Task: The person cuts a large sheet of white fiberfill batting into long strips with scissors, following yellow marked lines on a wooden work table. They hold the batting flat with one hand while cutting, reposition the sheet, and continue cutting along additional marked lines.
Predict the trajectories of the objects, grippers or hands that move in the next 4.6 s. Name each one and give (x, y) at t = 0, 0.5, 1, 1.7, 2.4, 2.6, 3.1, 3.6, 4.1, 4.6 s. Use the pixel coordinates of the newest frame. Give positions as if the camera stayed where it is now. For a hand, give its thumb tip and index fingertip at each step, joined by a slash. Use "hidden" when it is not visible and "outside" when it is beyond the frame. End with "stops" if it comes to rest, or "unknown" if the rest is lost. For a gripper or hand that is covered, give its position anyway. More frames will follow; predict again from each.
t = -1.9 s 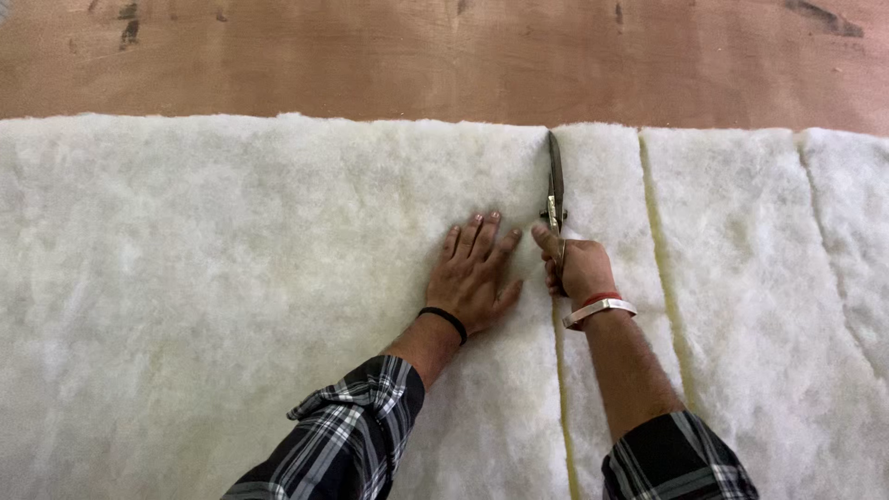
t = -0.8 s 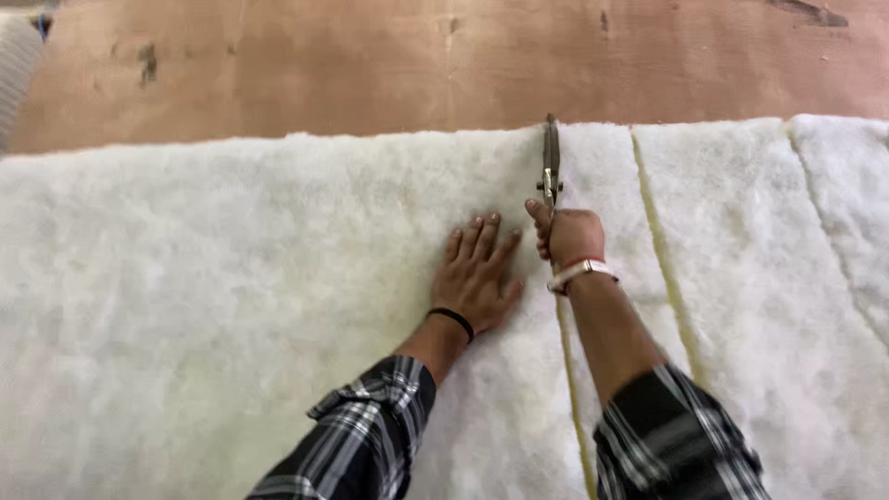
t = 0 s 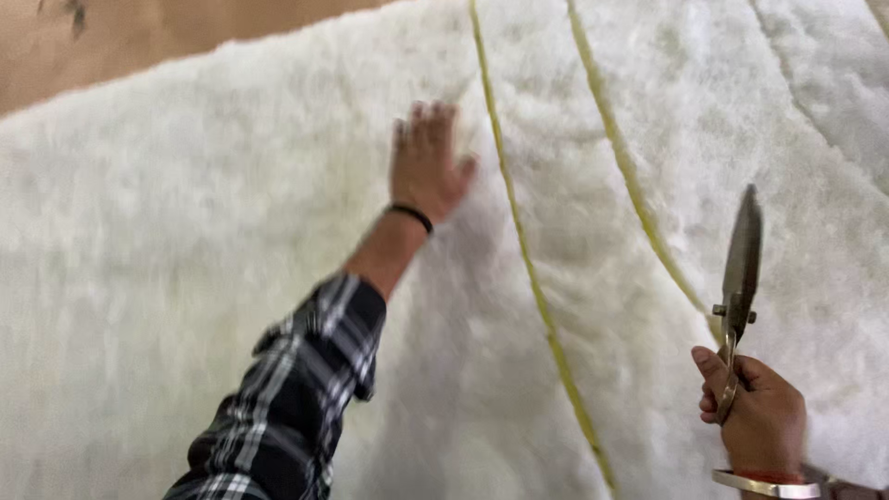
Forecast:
large metal scissors: (735, 308) (761, 346) (815, 404) (794, 421) (840, 496) (784, 426) (670, 354) (635, 445) outside (519, 496)
left hand: (474, 161)/(451, 108) (604, 346)/(584, 286) (689, 404)/(663, 339) (630, 407)/(598, 350) (677, 328)/(658, 270) (595, 369)/(574, 319) (443, 487)/(416, 452) (466, 423)/(473, 405) (498, 417)/(491, 393) (461, 420)/(455, 399)
right hand: (701, 354)/(699, 377) (743, 403)/(756, 436) (798, 466)/(797, 475) (784, 494)/outside outside outside (689, 431)/(689, 416) outside outside outside

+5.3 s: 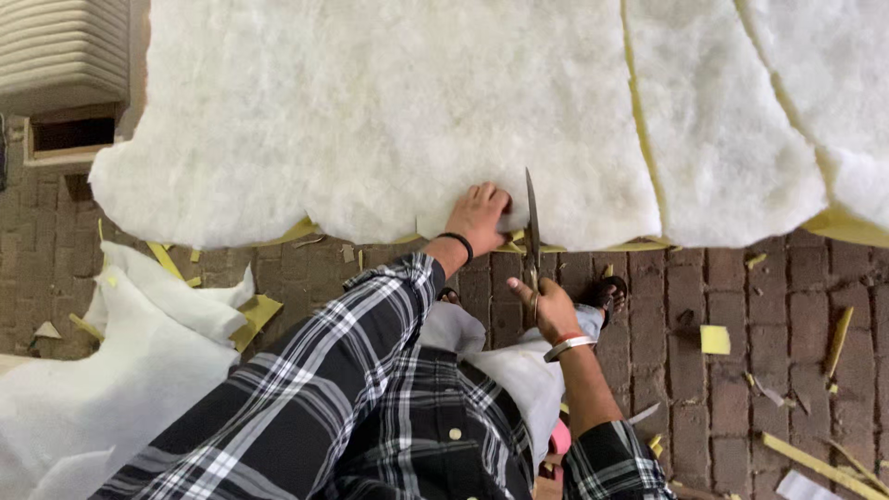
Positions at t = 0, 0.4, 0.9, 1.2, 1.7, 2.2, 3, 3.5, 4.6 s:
large metal scissors: (533, 243) (536, 234) (541, 225) (542, 196) (548, 203) (542, 205) (548, 183) (544, 136) (546, 85)
white fiberfill batting sheet: (528, 83) (529, 76) (526, 62) (522, 56) (526, 57) (523, 81) stops
left hand: (510, 234)/(511, 201) (507, 238)/(515, 208) (518, 252)/(518, 218) (516, 255)/(522, 225) (512, 240)/(520, 230) (505, 80)/(498, 34) (510, 101)/(505, 56) (509, 106)/(503, 54) (515, 111)/(505, 57)
right hand: (511, 279)/(530, 299) (516, 266)/(534, 282) (525, 251)/(527, 260) (528, 217)/(533, 243) (531, 230)/(544, 256) (528, 230)/(541, 260) (527, 215)/(536, 242) (528, 158)/(535, 193) (533, 101)/(540, 139)

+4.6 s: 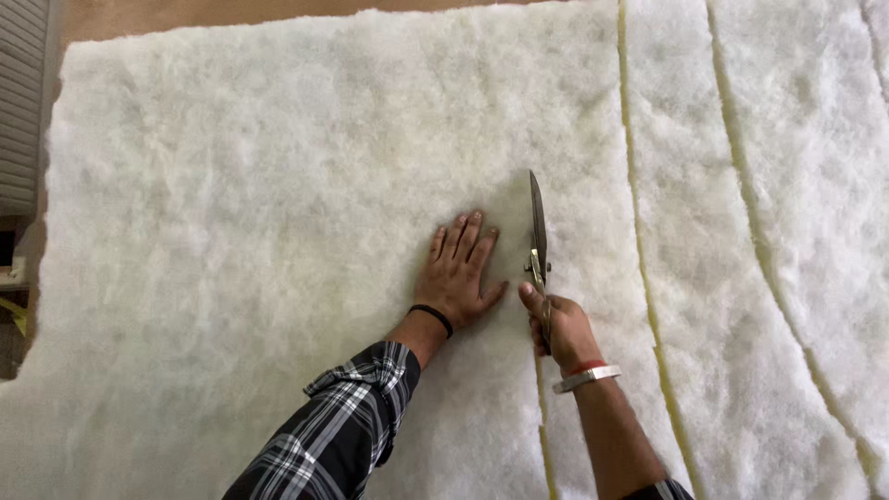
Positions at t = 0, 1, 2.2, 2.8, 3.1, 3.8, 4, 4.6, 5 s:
large metal scissors: (538, 264) (542, 226) (541, 179) (541, 172) (541, 143) (541, 130) (539, 118) (538, 94) (536, 90)
left hand: (504, 282)/(491, 226) (509, 293)/(497, 235) (501, 198)/(485, 142) (498, 204)/(484, 150) (501, 205)/(487, 151) (500, 211)/(487, 155) (500, 209)/(487, 153) (499, 208)/(487, 155) (493, 207)/(482, 158)
right hand: (525, 284)/(533, 320) (532, 245)/(540, 280) (530, 196)/(535, 235) (528, 193)/(535, 228) (532, 156)/(537, 195) (531, 142)/(537, 183) (522, 134)/(536, 173) (521, 109)/(537, 144) (517, 107)/(532, 143)

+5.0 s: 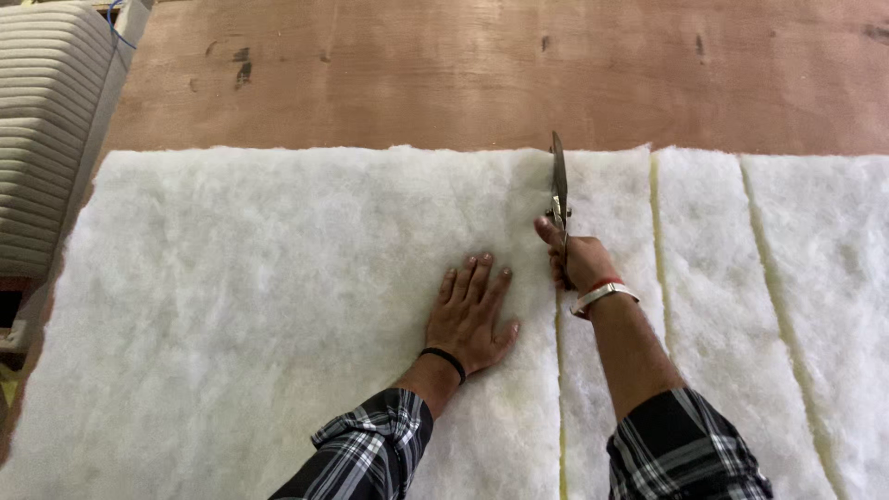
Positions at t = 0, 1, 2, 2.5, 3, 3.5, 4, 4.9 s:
large metal scissors: (560, 210) (558, 199) outside outside outside outside outside outside
left hand: (511, 323)/(501, 270) (507, 317)/(499, 263) (522, 345)/(513, 285) (520, 442)/(518, 401) (519, 447)/(522, 420) outside outside outside
right hand: (539, 223)/(553, 259) (541, 211)/(556, 247) outside outside outside outside outside outside

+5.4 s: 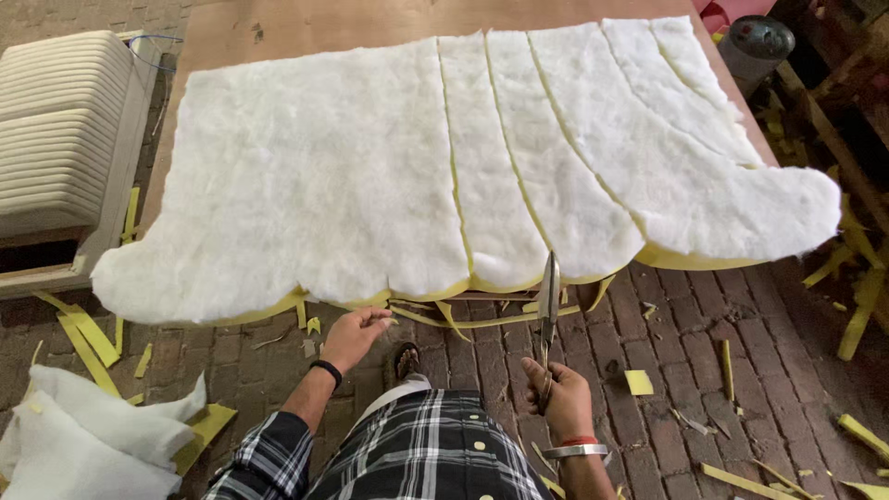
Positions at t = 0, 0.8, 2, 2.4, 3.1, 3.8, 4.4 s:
large metal scissors: (547, 328) (558, 334) (727, 377) (702, 335) (547, 279) (514, 319) (450, 370)
left hand: (386, 322)/(388, 314) (413, 280)/(416, 275) (634, 308)/(620, 254) (624, 303)/(613, 291) (449, 312)/(439, 304) (401, 306)/(389, 261) (397, 294)/(390, 271)
right hand: (527, 360)/(529, 378) (537, 361)/(536, 384) (711, 405)/(714, 431) (704, 368)/(699, 385) (562, 311)/(577, 316) (513, 361)/(530, 374) (433, 415)/(445, 424)

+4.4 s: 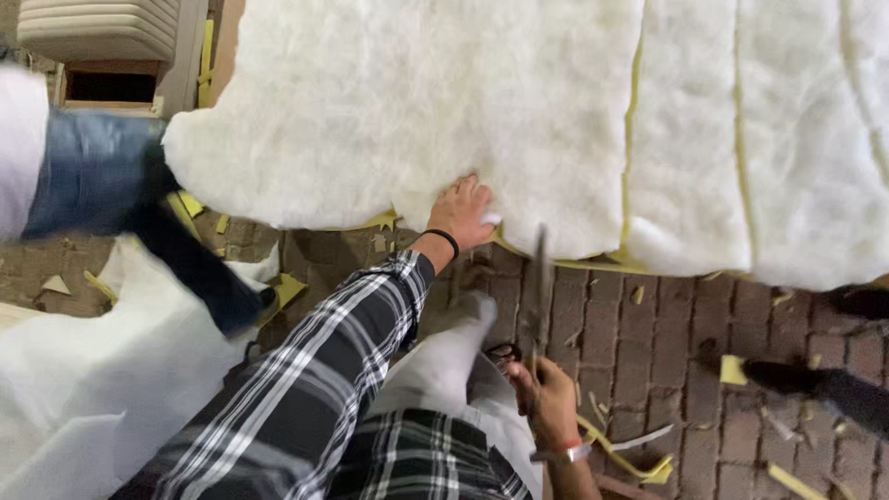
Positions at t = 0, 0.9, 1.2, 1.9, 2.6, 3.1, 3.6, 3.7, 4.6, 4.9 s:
large metal scissors: (536, 326) (512, 338) (508, 340) (513, 333) (525, 349) (513, 346) (548, 292) (546, 292) (505, 310) (507, 320)
white fiberfill batting sheet: (569, 97) (569, 97) (569, 97) (569, 97) (569, 97) (555, 132) (555, 134) stops
left hand: (492, 225)/(489, 193) (497, 251)/(492, 208) (485, 239)/(493, 207) (488, 250)/(492, 213) (505, 258)/(510, 208) (516, 206)/(516, 202) (512, 236)/(521, 194) (508, 227)/(518, 193) (502, 232)/(510, 211) (503, 239)/(512, 216)
right hand: (509, 370)/(517, 379) (491, 366)/(496, 369) (485, 372)/(495, 374) (489, 356)/(492, 362) (503, 382)/(508, 388) (498, 382)/(497, 387) (537, 332)/(530, 341) (532, 333)/(528, 341) (480, 339)/(480, 350) (480, 345)/(482, 359)

